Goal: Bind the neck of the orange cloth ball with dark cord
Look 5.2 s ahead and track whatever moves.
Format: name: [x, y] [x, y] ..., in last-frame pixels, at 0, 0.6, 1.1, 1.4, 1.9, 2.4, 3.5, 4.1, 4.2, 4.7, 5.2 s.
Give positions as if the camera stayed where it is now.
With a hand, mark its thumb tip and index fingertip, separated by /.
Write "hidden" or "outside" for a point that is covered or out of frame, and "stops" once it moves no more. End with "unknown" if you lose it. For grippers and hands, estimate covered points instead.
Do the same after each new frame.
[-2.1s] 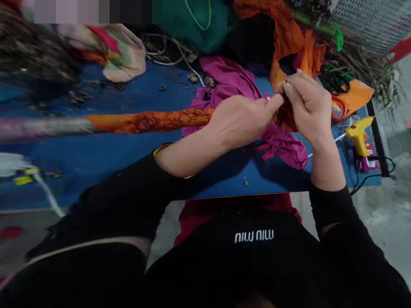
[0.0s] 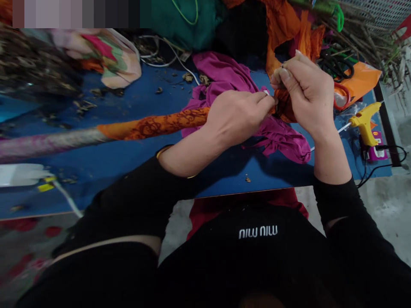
cloth-wrapped stick with orange ball head: [173, 121] [172, 118] [146, 103] [129, 95] [106, 91] [145, 106] [142, 115] [146, 113] [147, 113] [152, 114] [154, 112]
dark cord: [279, 94] [280, 97] [296, 64] [283, 67] [259, 73] [257, 81] [264, 85] [265, 87] [266, 88] [274, 79] [272, 86]
left hand: [266, 104]/[270, 106] [263, 107]/[266, 106] [255, 91]/[264, 85] [255, 101]/[269, 90] [242, 60]/[246, 42] [252, 82]/[261, 60] [260, 101]/[262, 93] [259, 105]/[263, 92] [260, 105]/[261, 96] [264, 101]/[273, 91] [266, 103]/[266, 100]
right hand: [278, 64]/[277, 94] [281, 62]/[276, 90] [342, 42]/[331, 67] unknown

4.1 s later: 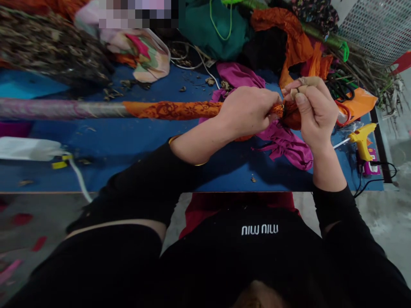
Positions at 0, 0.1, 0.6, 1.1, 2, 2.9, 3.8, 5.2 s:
cloth-wrapped stick with orange ball head: [173, 110] [174, 109] [180, 111] [181, 109] [184, 110] [145, 78] [155, 99] [173, 101]
dark cord: [284, 101] [284, 102] [291, 95] [288, 101] [288, 103] [277, 87] [281, 92] [294, 96]
left hand: [272, 114]/[275, 104] [272, 114]/[273, 106] [277, 111]/[284, 104] [278, 113]/[277, 111] [278, 113]/[280, 112] [263, 87]/[277, 74] [269, 90]/[274, 79] [279, 107]/[276, 109]
right hand: [298, 94]/[283, 104] [298, 91]/[282, 102] [291, 90]/[281, 100] [293, 90]/[281, 98] [296, 87]/[286, 99] [290, 99]/[296, 91] [293, 88]/[285, 116] [315, 78]/[294, 92]

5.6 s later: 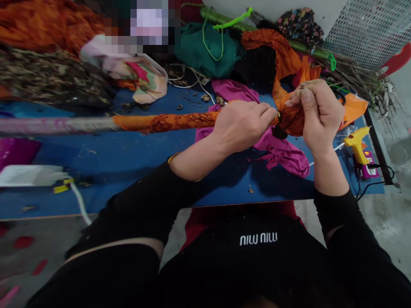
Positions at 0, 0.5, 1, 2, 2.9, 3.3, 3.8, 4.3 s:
cloth-wrapped stick with orange ball head: [170, 122] [175, 122] [172, 114] [111, 81] [171, 101] [183, 105] [158, 112] [152, 103]
dark cord: [283, 110] [290, 111] [300, 100] [260, 84] [260, 75] [256, 75] [261, 90] [279, 92]
left hand: [271, 118]/[269, 118] [270, 120]/[277, 115] [270, 120]/[274, 117] [244, 79]/[254, 70] [246, 90]/[251, 80] [250, 91]/[253, 87] [252, 98]/[251, 90] [253, 104]/[255, 101]
right hand: [306, 90]/[290, 109] [296, 88]/[284, 106] [324, 72]/[317, 97] [260, 101]/[263, 92] [272, 76]/[269, 102] [259, 90]/[257, 119] [265, 77]/[261, 103] [290, 57]/[277, 76]

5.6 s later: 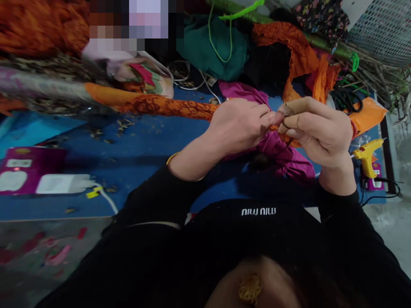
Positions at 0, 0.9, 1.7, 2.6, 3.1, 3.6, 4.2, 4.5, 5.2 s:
cloth-wrapped stick with orange ball head: [167, 107] [173, 104] [174, 105] [173, 104] [175, 104] [170, 104] [138, 97] [146, 105] [192, 120]
dark cord: [287, 139] [301, 128] [301, 127] [303, 124] [303, 122] [305, 114] [300, 89] [268, 93] [276, 104]
left hand: [270, 119]/[268, 120] [271, 128]/[271, 124] [272, 126]/[282, 122] [271, 129]/[271, 125] [270, 125]/[277, 126] [268, 126]/[275, 122] [258, 115]/[271, 103] [249, 95]/[261, 74] [266, 102]/[274, 87]
right hand: [290, 126]/[276, 134] [307, 94]/[298, 108] [299, 92]/[292, 107] [305, 90]/[292, 106] [301, 90]/[289, 107] [323, 70]/[312, 95] [340, 58]/[332, 83] [277, 107]/[281, 97] [291, 98]/[282, 121]

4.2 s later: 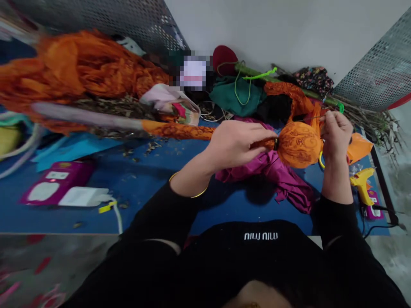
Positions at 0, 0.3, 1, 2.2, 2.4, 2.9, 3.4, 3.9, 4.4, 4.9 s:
cloth-wrapped stick with orange ball head: [183, 132] [187, 137] [211, 147] [223, 158] [239, 151] [247, 149] [240, 151] [239, 150] [220, 156] [226, 156]
dark cord: [299, 127] [274, 128] [281, 139] [286, 150] [287, 154] [287, 158] [285, 157] [282, 155] [278, 148] [287, 147]
left hand: [266, 145]/[276, 136] [260, 131]/[270, 117] [272, 135]/[278, 124] [270, 143]/[275, 128] [259, 149]/[261, 130] unknown
right hand: [326, 108]/[322, 123] [280, 139]/[284, 131] [292, 136]/[285, 150] [288, 131]/[293, 146] [289, 129]/[293, 144] [291, 129]/[292, 136] [283, 134]/[285, 135] [280, 132]/[285, 139] [278, 131]/[287, 141] [282, 129]/[285, 131]

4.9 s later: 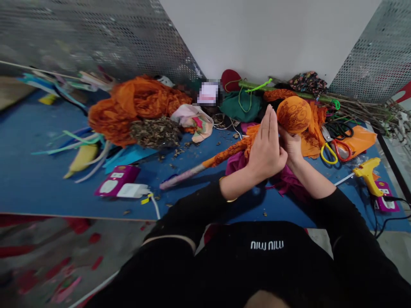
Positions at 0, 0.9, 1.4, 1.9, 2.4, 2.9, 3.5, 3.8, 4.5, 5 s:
cloth-wrapped stick with orange ball head: [230, 151] [233, 151] [225, 145] [223, 148] [217, 149] [215, 150] [208, 152] [202, 151] [209, 140] [208, 138]
dark cord: [283, 141] [276, 145] [277, 132] [278, 130] [279, 145] [271, 129] [281, 143] [286, 144] [300, 156] [301, 147]
left hand: [278, 145]/[273, 109] [270, 136]/[266, 138] [261, 128]/[265, 117] [262, 128]/[264, 118] [261, 126]/[265, 118] [263, 121]/[261, 117] [268, 133]/[267, 127] [267, 141]/[271, 137] [275, 143]/[283, 143] [270, 140]/[276, 139]
right hand: [275, 124]/[280, 128] [270, 125]/[280, 138] [271, 129]/[269, 130] [274, 133]/[275, 140] [281, 120]/[284, 130] [272, 140]/[272, 149] [291, 121]/[288, 129] [292, 118]/[286, 126] [283, 121]/[289, 134] [308, 104]/[307, 123]

